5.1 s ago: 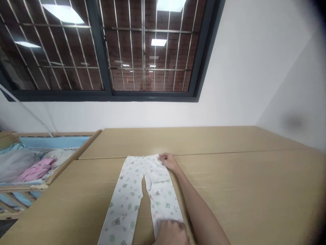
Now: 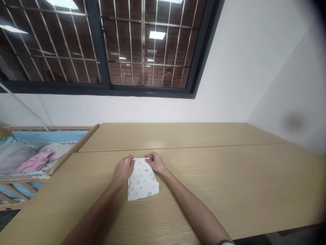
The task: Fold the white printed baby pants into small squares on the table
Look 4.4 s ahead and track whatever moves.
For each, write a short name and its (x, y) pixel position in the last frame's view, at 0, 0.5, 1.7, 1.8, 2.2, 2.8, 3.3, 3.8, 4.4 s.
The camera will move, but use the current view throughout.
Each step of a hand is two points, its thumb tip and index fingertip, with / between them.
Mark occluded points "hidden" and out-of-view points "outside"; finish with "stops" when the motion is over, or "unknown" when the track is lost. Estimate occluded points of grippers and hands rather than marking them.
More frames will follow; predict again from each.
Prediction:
white printed baby pants: (143, 180) (148, 168) (147, 166) (147, 166) (147, 165) (146, 165) stops
left hand: (133, 160)/(135, 159) (144, 175)/(143, 174) (149, 186)/(145, 177) (144, 186)/(145, 177) (137, 177)/(139, 181) (139, 181)/(139, 174) (138, 167)/(137, 169) (143, 167)/(139, 153) (147, 174)/(141, 159)
right hand: (146, 159)/(147, 156) (152, 154)/(150, 154) (142, 160)/(138, 152) (142, 160)/(139, 151) (151, 158)/(149, 157) (154, 168)/(152, 170) (155, 160)/(156, 156) (150, 164)/(148, 156) (147, 169)/(146, 157)

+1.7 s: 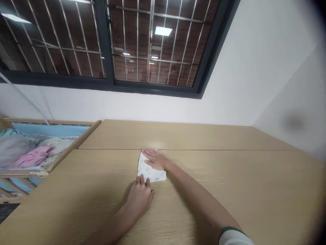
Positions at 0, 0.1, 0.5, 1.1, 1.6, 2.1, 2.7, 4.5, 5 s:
left hand: (152, 190)/(148, 179) (147, 188)/(147, 179) (140, 179)/(141, 184) (143, 184)/(143, 176) (141, 168)/(139, 170) (146, 169)/(143, 154) (150, 176)/(144, 160) (142, 175)/(141, 169) (150, 181)/(147, 172)
right hand: (145, 161)/(141, 152) (145, 161)/(142, 151) (155, 160)/(152, 159) (159, 171)/(156, 172) (159, 162)/(160, 158) (154, 167)/(152, 157) (150, 171)/(150, 158) (159, 162)/(163, 156) (156, 170)/(152, 159)

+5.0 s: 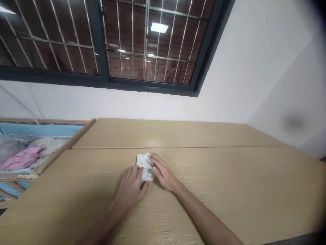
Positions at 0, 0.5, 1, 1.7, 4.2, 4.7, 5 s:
white printed baby pants: (145, 166) (144, 166) (144, 166) (148, 173) outside outside (140, 202)
left hand: (147, 180)/(145, 171) (157, 192)/(151, 177) (151, 183)/(149, 175) (141, 174)/(138, 176) unknown
right hand: (153, 168)/(149, 158) (146, 172)/(138, 165) (150, 164)/(148, 152) (151, 167)/(150, 158) outside/(86, 239) (156, 158)/(156, 145) (160, 148)/(161, 141)

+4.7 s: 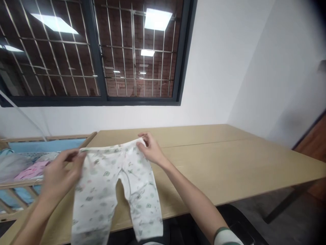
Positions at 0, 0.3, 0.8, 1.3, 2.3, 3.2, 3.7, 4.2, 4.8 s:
white printed baby pants: (117, 184) (135, 183) (137, 187) (138, 179) (131, 180) (116, 186) (111, 181) stops
left hand: (83, 156)/(79, 153) (119, 148)/(118, 149) (133, 164)/(129, 158) (146, 169)/(144, 167) (159, 195)/(157, 208) (108, 212)/(101, 231) (115, 224)/(114, 217) (118, 235)/(119, 213) (115, 229)/(118, 216)
right hand: (139, 142)/(139, 136) (148, 145)/(150, 141) (148, 159)/(146, 154) (149, 154)/(151, 147) unknown

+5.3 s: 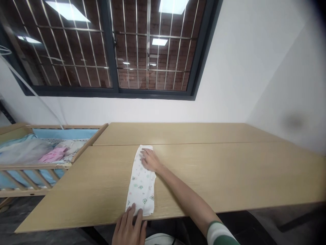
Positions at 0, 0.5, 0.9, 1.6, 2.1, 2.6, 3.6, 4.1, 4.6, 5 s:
white printed baby pants: (142, 180) (145, 181) (150, 190) (147, 167) (147, 167) (147, 167) (148, 163) (147, 156) stops
left hand: (141, 220)/(142, 209) (135, 222)/(139, 213) (137, 225)/(143, 221) (141, 150)/(142, 149) (150, 190)/(145, 181) (146, 189)/(143, 180) (139, 171)/(139, 173) (142, 161)/(141, 158) (139, 159)/(134, 152) (150, 160)/(147, 149)
right hand: (143, 158)/(140, 152) (152, 229)/(147, 212) (162, 219)/(154, 217) (152, 151)/(153, 148) (137, 175)/(131, 165) (140, 168)/(138, 159) (154, 172)/(148, 161) (152, 156)/(150, 155) (154, 154)/(157, 146) (145, 161)/(143, 151)

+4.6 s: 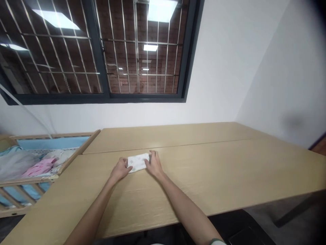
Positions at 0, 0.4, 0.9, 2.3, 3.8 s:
white printed baby pants: (138, 163) (138, 161) (138, 161) (137, 168) (135, 169)
left hand: (131, 165)/(126, 159) (142, 166)/(138, 154) (137, 168)/(131, 158) (138, 171)/(133, 161) (142, 185)/(135, 174)
right hand: (146, 159)/(149, 150) (136, 167)/(134, 156) (142, 164)/(143, 155) (144, 162)/(146, 156) (137, 164)/(134, 157)

